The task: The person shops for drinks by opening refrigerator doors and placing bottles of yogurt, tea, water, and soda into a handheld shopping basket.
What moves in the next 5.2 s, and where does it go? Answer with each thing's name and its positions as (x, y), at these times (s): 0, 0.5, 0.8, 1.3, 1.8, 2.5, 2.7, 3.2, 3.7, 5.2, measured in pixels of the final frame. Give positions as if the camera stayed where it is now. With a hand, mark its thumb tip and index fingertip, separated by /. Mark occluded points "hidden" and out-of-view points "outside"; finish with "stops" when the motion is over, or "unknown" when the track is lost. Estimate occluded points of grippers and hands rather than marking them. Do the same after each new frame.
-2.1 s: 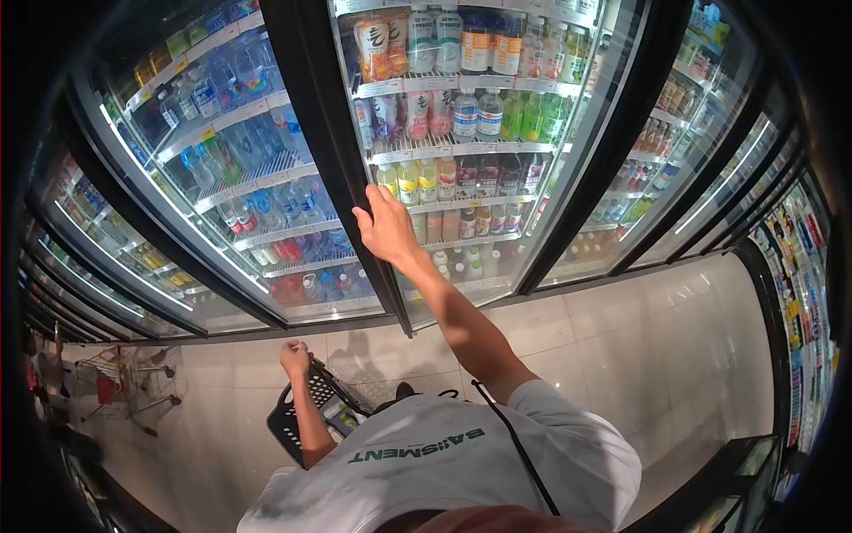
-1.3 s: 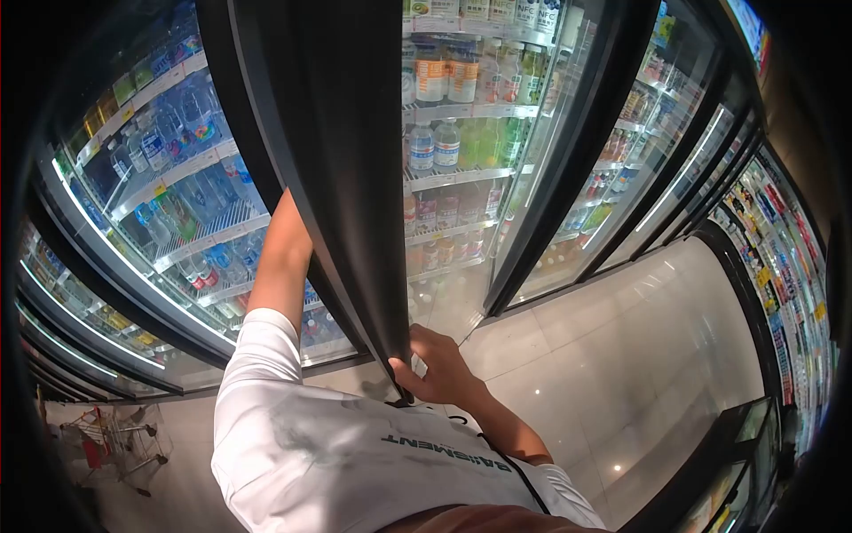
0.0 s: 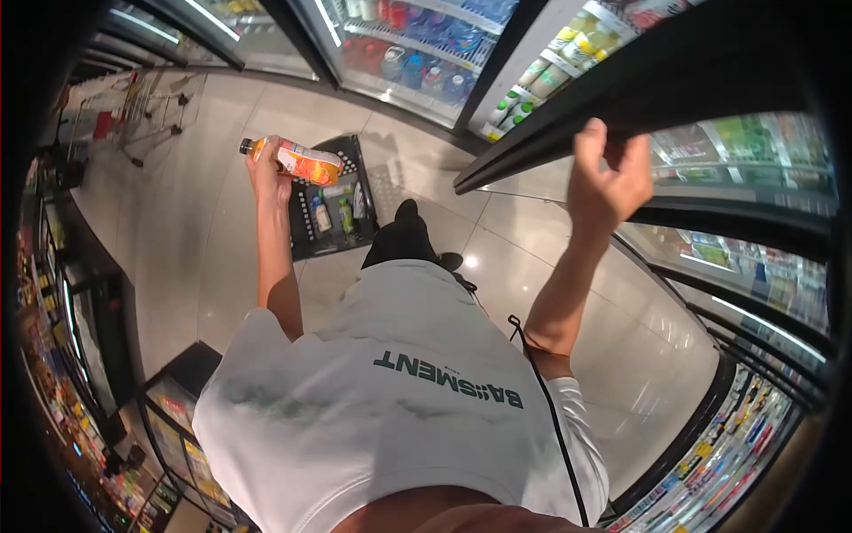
glass fridge door with black frame (flavored drinks): (679, 167) (542, 130) (540, 111) (698, 92) (741, 229) (764, 155) (766, 132) (747, 106) (740, 117) (542, 76)
orange and white drink bottle with black cap: (298, 161) (353, 225) (364, 213) (365, 205) stops
orange and white labeled bottle with blue cap: hidden hidden hidden hidden hidden hidden (759, 46) hidden (700, 23) (339, 196)
left hand: (277, 139)/(267, 138) (333, 202)/(333, 204) (348, 204)/(353, 205) (312, 188)/(314, 189) (431, 92)/(428, 76) unknown
right hand: (592, 123)/(610, 117) (617, 88)/(632, 98) (603, 67)/(626, 77) (591, 57)/(607, 57) (622, 225)/(637, 230) (614, 253)/(627, 256) (622, 214)/(638, 219) (615, 160)/(634, 166) (621, 155)/(638, 175) outside

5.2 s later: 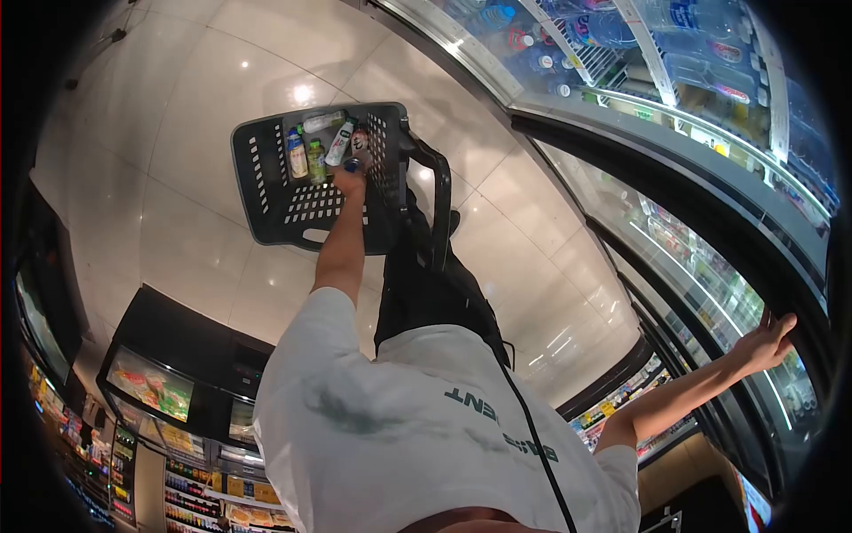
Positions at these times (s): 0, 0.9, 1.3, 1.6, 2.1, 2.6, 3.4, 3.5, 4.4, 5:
glass fridge door with black frame (flavored drinks): (706, 273) (757, 333) (773, 346) (770, 352) (762, 350) (758, 322) (758, 336) (757, 339) (764, 344) (766, 345)
black shopping basket: (324, 176) (352, 240) (326, 268) (284, 247) (213, 225) (192, 220) (201, 229) (203, 238) (206, 225) (206, 233)
orange and white labeled bottle with blue cap: (353, 167) (389, 246) hidden hidden hidden hidden hidden hidden hidden hidden
left hand: (357, 166)/(343, 166) (441, 228)/(421, 217) (366, 251)/(350, 235) (329, 211)/(310, 198) (226, 128)/(219, 131) (255, 213)/(238, 196) (252, 212)/(240, 216) (260, 217)/(246, 220) (256, 262)/(241, 256) (257, 268)/(244, 263)

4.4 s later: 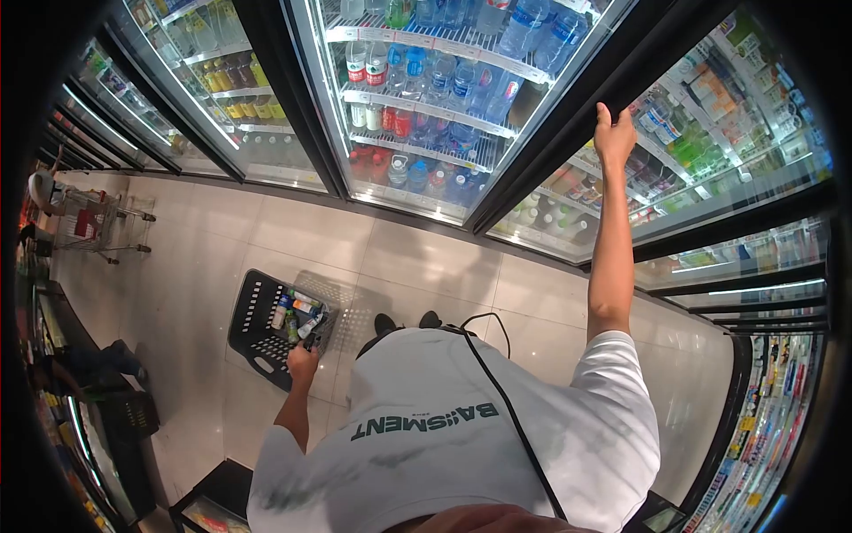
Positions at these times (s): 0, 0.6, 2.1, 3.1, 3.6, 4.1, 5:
black shopping basket: (280, 328) (280, 329) (283, 328) (287, 329) (284, 329) (264, 328) (234, 281)
left hand: (314, 348)/(304, 348) (314, 349)/(305, 349) (314, 348)/(305, 348) (315, 347)/(307, 351) (317, 348)/(307, 346) (305, 377)/(302, 375) (281, 298)/(279, 290)
right hand: (603, 105)/(614, 100) (602, 104)/(614, 101) (714, 215)/(676, 197) (595, 529)/(649, 405) (388, 339)/(414, 287) (309, 344)/(294, 335) (284, 271)/(285, 270)

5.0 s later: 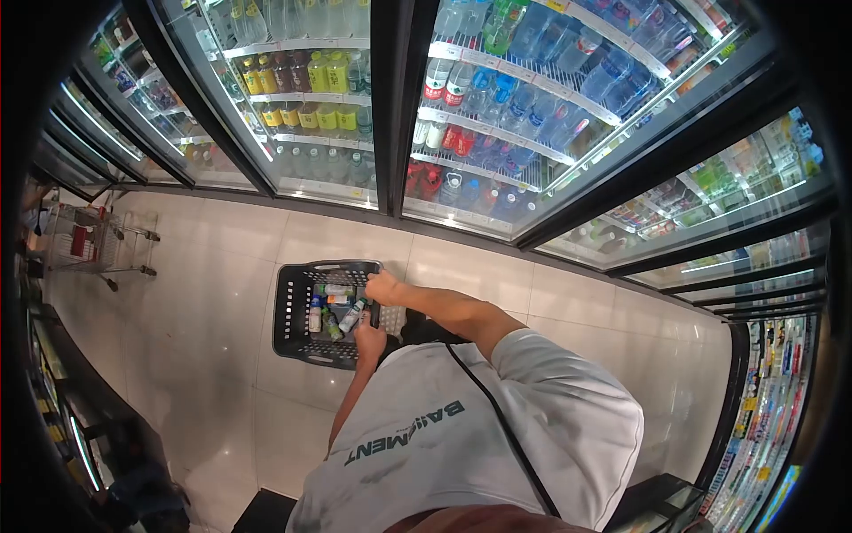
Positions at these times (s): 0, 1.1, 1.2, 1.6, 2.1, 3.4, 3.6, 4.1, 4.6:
glass fridge door with black frame (water): (526, 127) (526, 127) (535, 75) (542, 70) (536, 63) (556, 90) (562, 107) (518, 145) (517, 154)
black shopping basket: (326, 314) (286, 281) (284, 280) stops
clear water bottle with blue and white label: hidden outside outside outside outside (311, 56) (267, 154) (287, 285) (308, 276)
left hand: (380, 328)/(375, 319) (317, 294)/(303, 287) (309, 270)/(296, 260) (348, 101)/(351, 89) outside (302, 54)/(305, 40) (251, 142)/(254, 141) (281, 272)/(274, 281) (303, 283)/(302, 287)
right hand: (378, 299)/(378, 298) (440, 32)/(461, 16) (414, 26)/(435, 14) (414, 23)/(432, 24) (414, 88)/(435, 80) (409, 90)/(426, 86) (392, 66)/(406, 54) (420, 27)/(436, 27) (425, 19)/(435, 24)

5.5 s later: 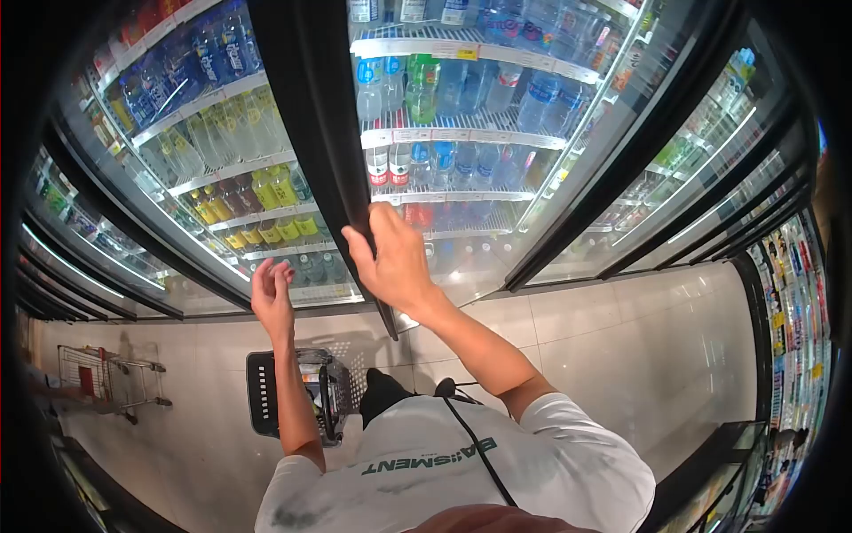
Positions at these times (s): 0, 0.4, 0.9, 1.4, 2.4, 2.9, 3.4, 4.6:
glass fridge door with black frame (water): (466, 147) (503, 145) (477, 113) (469, 118) (354, 245) (351, 181) (380, 127) (496, 168)
blue drink bottle with pink lettering: (503, 20) (503, 20) (514, 10) (493, 11) (289, 396) (326, 394) hidden hidden
left hand: (278, 271)/(273, 259) (468, 63)/(456, 39) (533, 27)/(495, 1) (509, 42)/(473, 1) (273, 390)/(276, 395) (310, 387)/(316, 394) (302, 389)/(305, 389) (444, 81)/(409, 61)
right hand: (353, 233)/(367, 219) (408, 323)/(436, 318) (409, 314)/(424, 300) (408, 307)/(420, 293) (347, 204)/(357, 186) (342, 191)/(357, 164) (332, 196)/(339, 163) (454, 357)/(468, 346)

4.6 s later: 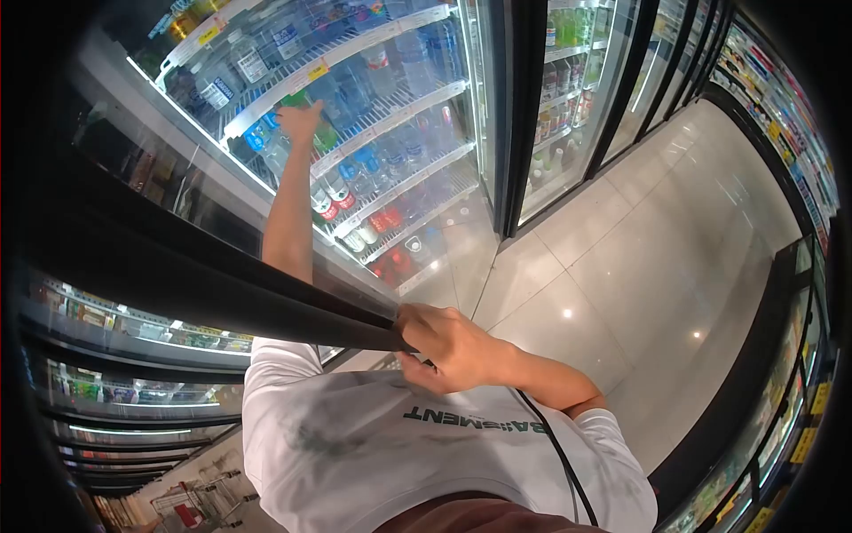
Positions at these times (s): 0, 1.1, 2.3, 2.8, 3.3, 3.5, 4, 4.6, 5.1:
glass fridge door with black frame (water): (346, 173) (357, 175) (308, 293) (290, 234) (318, 167) (318, 161) (302, 207) (314, 188) (288, 205)
black shopping basket: (371, 431) (371, 431) (371, 431) (371, 431) (368, 432) (365, 441) (357, 483) (352, 490) (335, 487)
green bottle with green cap: (314, 123) (309, 371) (377, 420) (368, 433) hidden hidden hidden hidden hidden
left hand: (319, 104)/(281, 108) (302, 371)/(260, 366) (375, 431)/(375, 433) (369, 414)/(376, 415) (382, 431)/(379, 437) (371, 440)/(368, 444) (318, 470)/(319, 473) (327, 479)/(322, 478) (322, 493)/(314, 489)
right hand: (408, 353)/(411, 339) (359, 327)/(359, 313) (261, 251)/(271, 241) (251, 242)/(263, 234) (254, 230)/(259, 218) (253, 231)/(259, 218) (252, 231)/(260, 220) (267, 208)/(266, 188) (260, 219)/(256, 201)

